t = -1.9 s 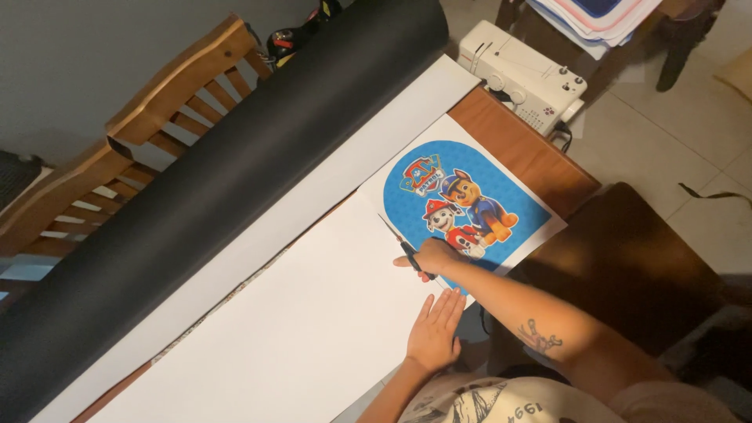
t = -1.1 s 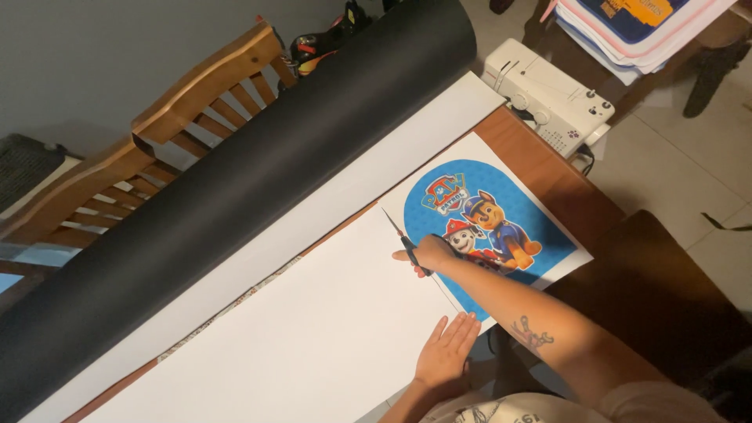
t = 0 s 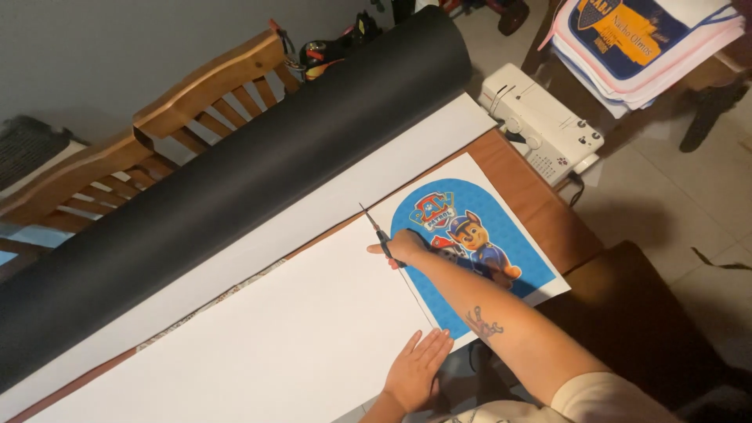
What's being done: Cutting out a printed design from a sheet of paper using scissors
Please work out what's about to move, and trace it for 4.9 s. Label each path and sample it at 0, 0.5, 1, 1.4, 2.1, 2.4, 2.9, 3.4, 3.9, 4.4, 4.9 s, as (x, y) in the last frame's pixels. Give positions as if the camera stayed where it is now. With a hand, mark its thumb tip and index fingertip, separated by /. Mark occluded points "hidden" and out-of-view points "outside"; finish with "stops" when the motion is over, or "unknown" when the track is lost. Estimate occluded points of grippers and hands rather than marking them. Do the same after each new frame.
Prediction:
black-handled scissors: (382, 236) (511, 230) (547, 226) (479, 255) (479, 239) (481, 242) (480, 242) (480, 244) (488, 242) (494, 397) outside
Paw Patrol printed sheet: (463, 244) (462, 249) (476, 249) (399, 274) (425, 286) stops
white rectangular sheet: hidden hidden (404, 252) (536, 219) stops
left hand: (436, 379)/(451, 341) (437, 308)/(409, 286) (444, 273)/(435, 269) (356, 309)/(347, 304) (379, 316)/(381, 328) (386, 319)/(370, 308) (385, 320)/(370, 305) (387, 318)/(362, 305) (373, 323)/(355, 315) (384, 358)/(371, 335) (387, 361)/(380, 334)
right hand: (365, 249)/(387, 260) (522, 255)/(527, 233) (533, 240)/(550, 237) (467, 272)/(471, 265) (478, 251)/(484, 259) (491, 253)/(491, 261) (489, 260)/(489, 264) (488, 261)/(486, 263) (483, 259)/(491, 258) (487, 414)/(508, 410) outside

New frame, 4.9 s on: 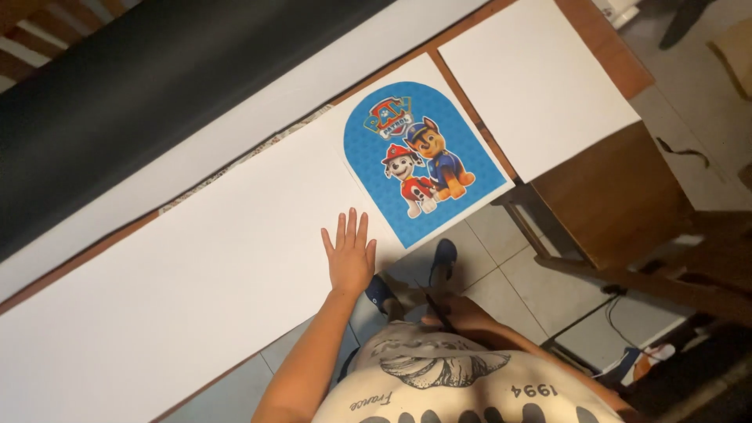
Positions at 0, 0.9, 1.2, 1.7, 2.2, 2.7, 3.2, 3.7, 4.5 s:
black-handled scissors: (436, 308) (416, 282) (404, 271) (405, 261) (402, 258) (400, 253) (392, 240) (393, 238) (387, 230)
left hand: (374, 241)/(365, 215) (369, 239)/(357, 215) (367, 240)/(355, 215) (367, 239)/(354, 214) (367, 239)/(353, 215) (368, 238)/(353, 214) (366, 238)/(352, 214) (399, 273)/(400, 248) (381, 272)/(396, 250)
right hand: (420, 324)/(434, 326) (425, 301)/(432, 302) (402, 291)/(424, 287) (412, 280)/(413, 296) (404, 274)/(410, 287) (385, 266)/(407, 281) (392, 260)/(398, 272) (388, 256)/(397, 267) (381, 246)/(396, 257)

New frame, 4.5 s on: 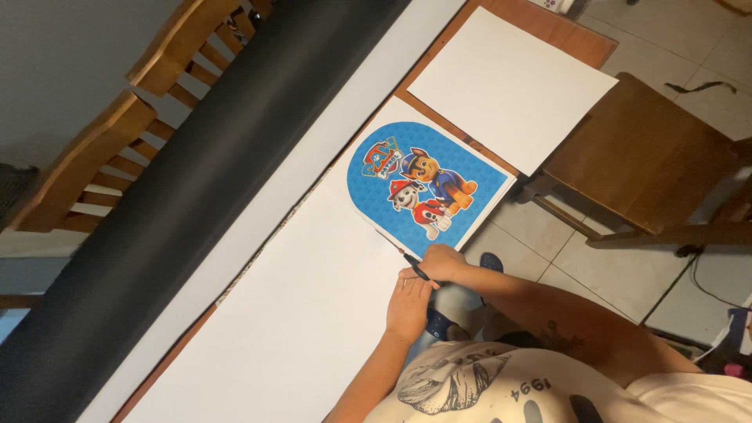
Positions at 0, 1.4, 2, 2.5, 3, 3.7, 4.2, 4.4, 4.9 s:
black-handled scissors: (410, 260) (369, 231) (355, 219) (346, 212) (340, 206) (443, 157) (489, 114) (524, 102) (499, 110)
Paw Patrol printed sheet: (417, 183) (417, 183) (417, 183) (417, 183) (417, 183) (410, 200) (415, 167) (445, 159) (438, 171)
left hand: (423, 302)/(430, 277) (428, 297)/(435, 267) (427, 294)/(435, 269) (422, 291)/(434, 270) (421, 292)/(433, 272) (388, 246)/(379, 246) (382, 222)/(376, 217) (409, 214)/(400, 210) (396, 202)/(360, 199)
right hand: (410, 277)/(427, 282) (356, 244)/(387, 250) (344, 233)/(371, 241) (337, 225)/(361, 231) (328, 220)/(355, 224) (461, 174)/(463, 159) (481, 129)/(480, 108) (504, 122)/(515, 111) (486, 143)/(511, 141)

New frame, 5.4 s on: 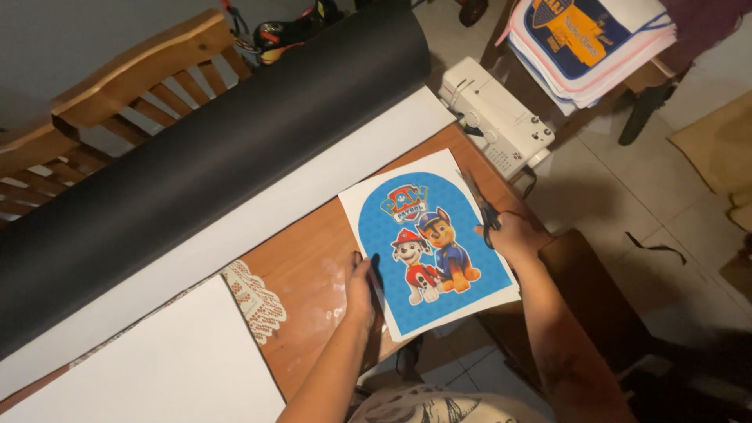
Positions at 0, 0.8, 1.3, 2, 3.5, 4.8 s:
black-handled scissors: (486, 213) (486, 215) (498, 208) (451, 227) (395, 269) (407, 252)
Paw Patrol printed sheet: (429, 242) (433, 237) (442, 230) (427, 237) (354, 301) (354, 294)
long white strip: (159, 367) (159, 367) outside (176, 376) (168, 393) (168, 393)
left hand: (376, 248)/(355, 242) (354, 282)/(332, 267) (259, 333)/(256, 328) (374, 239)/(373, 245) (304, 311)/(308, 314) (275, 335)/(278, 324)
right hand: (484, 230)/(493, 243) (500, 231)/(504, 228) (494, 223)/(512, 224) (435, 243)/(439, 229) (416, 281)/(410, 275) (413, 263)/(412, 263)

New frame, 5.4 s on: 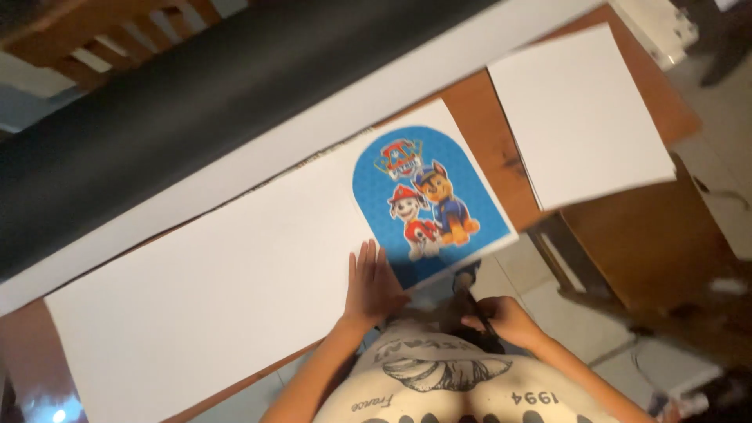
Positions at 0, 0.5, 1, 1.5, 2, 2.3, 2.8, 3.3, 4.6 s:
black-handled scissors: (482, 320) (440, 348) (427, 337) (414, 329) (407, 316) (408, 315) (402, 309) (395, 303) (389, 286)
left hand: (408, 299)/(380, 249) (379, 282)/(369, 253) (376, 279)/(370, 253) (372, 278)/(363, 251) (372, 277)/(362, 249) (372, 278)/(361, 251) (372, 278)/(361, 250) (372, 279)/(359, 250) (373, 281)/(369, 263)
right hand: (462, 319)/(479, 329) (447, 357)/(449, 357) (429, 346)/(433, 355) (398, 347)/(418, 363) (392, 330)/(417, 344) (394, 330)/(417, 344) (400, 329)/(407, 341) (379, 314)/(400, 330) (389, 307)/(390, 313)

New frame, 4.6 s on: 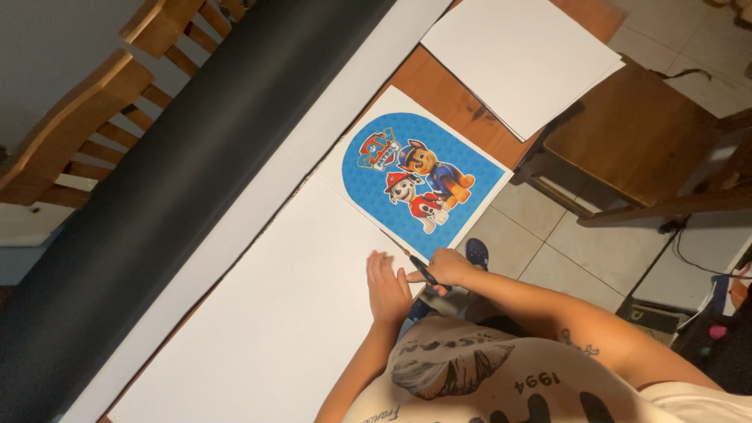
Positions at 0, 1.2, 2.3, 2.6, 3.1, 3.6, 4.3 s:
black-handled scissors: (417, 263) (400, 251) (368, 226) (361, 221) (343, 209) (333, 199) (377, 214)
left hand: (401, 269)/(391, 256) (437, 293)/(430, 272) (426, 288)/(430, 264) (420, 285)/(428, 265) (422, 285)/(427, 268) (423, 284)/(428, 265) (421, 294)/(424, 264)
right hand: (425, 283)/(429, 288) (397, 273)/(414, 278) (355, 242)/(380, 245) (349, 239)/(374, 242) (330, 225)/(355, 227) (321, 216)/(347, 218) (381, 228)/(402, 226)

